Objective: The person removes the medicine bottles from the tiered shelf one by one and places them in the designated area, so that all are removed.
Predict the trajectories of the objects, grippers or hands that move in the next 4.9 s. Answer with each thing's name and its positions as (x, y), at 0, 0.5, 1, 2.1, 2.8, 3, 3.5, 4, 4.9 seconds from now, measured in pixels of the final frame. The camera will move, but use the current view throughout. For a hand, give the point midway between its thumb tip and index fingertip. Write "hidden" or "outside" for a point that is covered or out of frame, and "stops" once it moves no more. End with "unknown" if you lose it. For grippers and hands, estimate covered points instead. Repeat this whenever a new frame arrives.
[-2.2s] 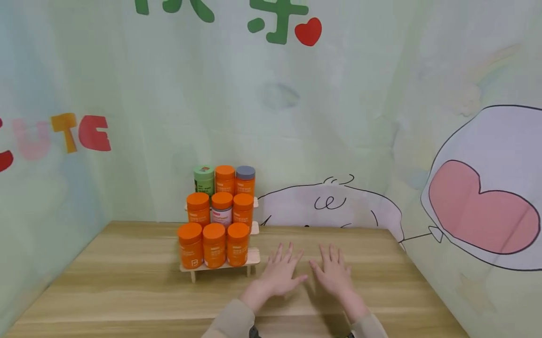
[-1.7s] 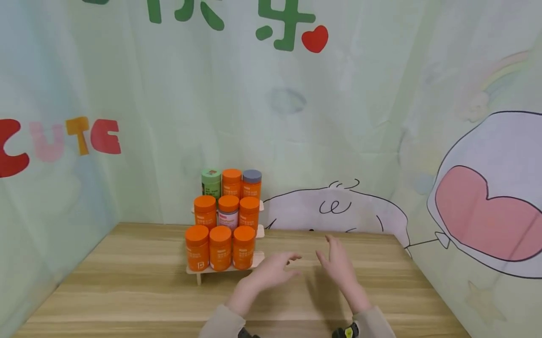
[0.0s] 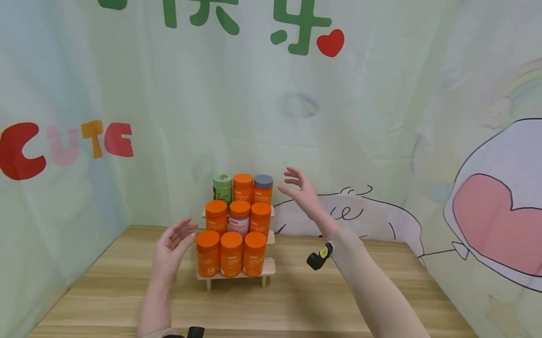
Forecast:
orange bottle with gray-blue cap: (263, 191) (263, 191) (263, 191) (263, 190) (285, 194) (291, 201) (291, 218) (288, 232) (284, 243)
left hand: (185, 225) (182, 240) (185, 254) (190, 266) stops
right hand: (273, 177) (267, 179) (263, 183) (254, 186) (276, 185) (282, 192) (283, 208) (280, 223) (276, 232)

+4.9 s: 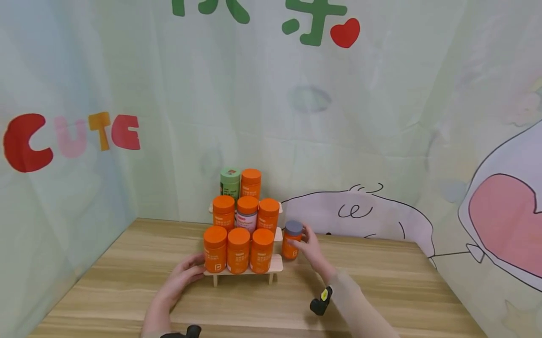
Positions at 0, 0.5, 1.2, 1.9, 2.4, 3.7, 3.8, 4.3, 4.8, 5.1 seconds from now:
slim orange bottle: (251, 186) (251, 186) (251, 186) (251, 186) (251, 186) (252, 185) (253, 185) (271, 182) (300, 191) (311, 198)
right hand: (283, 229) (283, 232) (289, 217) (274, 181) (255, 173) (242, 179) (243, 178) (263, 173) (292, 180) (303, 188)

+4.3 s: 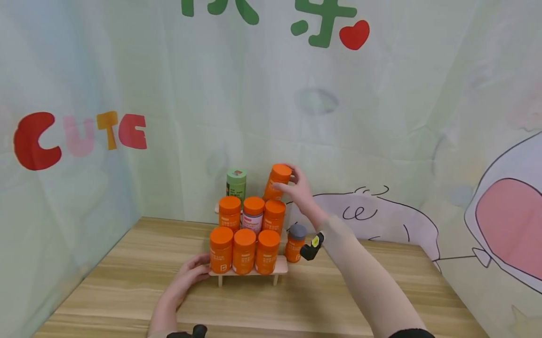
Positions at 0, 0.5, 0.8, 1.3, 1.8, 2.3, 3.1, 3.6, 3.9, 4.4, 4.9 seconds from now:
slim orange bottle: (277, 183) (306, 192) (317, 200) (322, 216) (321, 228) (319, 237) (314, 244) stops
right hand: (269, 174) (298, 182) (309, 189) (313, 205) (312, 218) (308, 226) (305, 233) (305, 232) (309, 225) (314, 203) (294, 181)

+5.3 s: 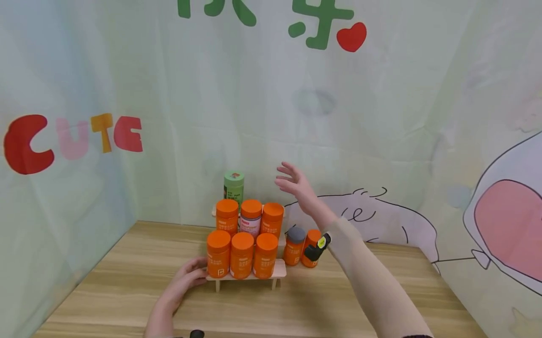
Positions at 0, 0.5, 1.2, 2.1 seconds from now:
right hand: (270, 171) (243, 168) (226, 177) (223, 182)

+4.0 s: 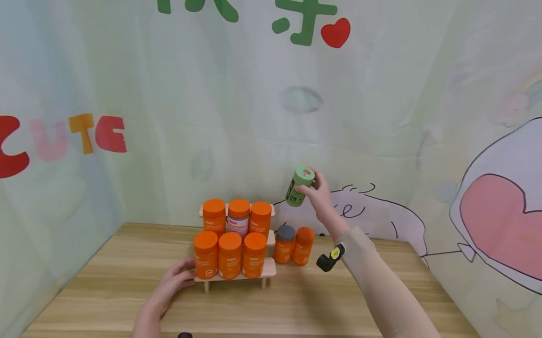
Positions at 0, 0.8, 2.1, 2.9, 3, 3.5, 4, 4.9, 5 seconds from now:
green bottle: hidden (329, 211) (322, 246) stops

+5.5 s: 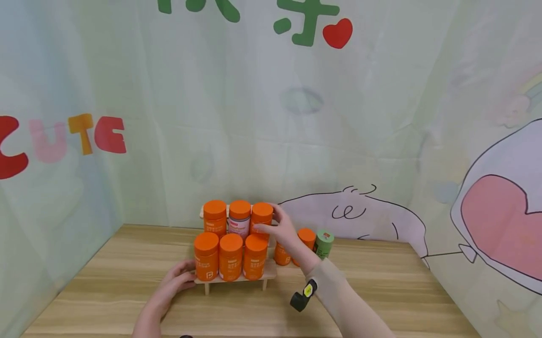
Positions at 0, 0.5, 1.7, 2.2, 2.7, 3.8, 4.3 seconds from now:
orange bottle with orange cap: (262, 222) (261, 221) (287, 216) (326, 213) (353, 222) (344, 249) (340, 251)
right hand: (249, 213) (249, 213) (277, 203) (314, 201) (341, 210) (333, 236) (329, 239)

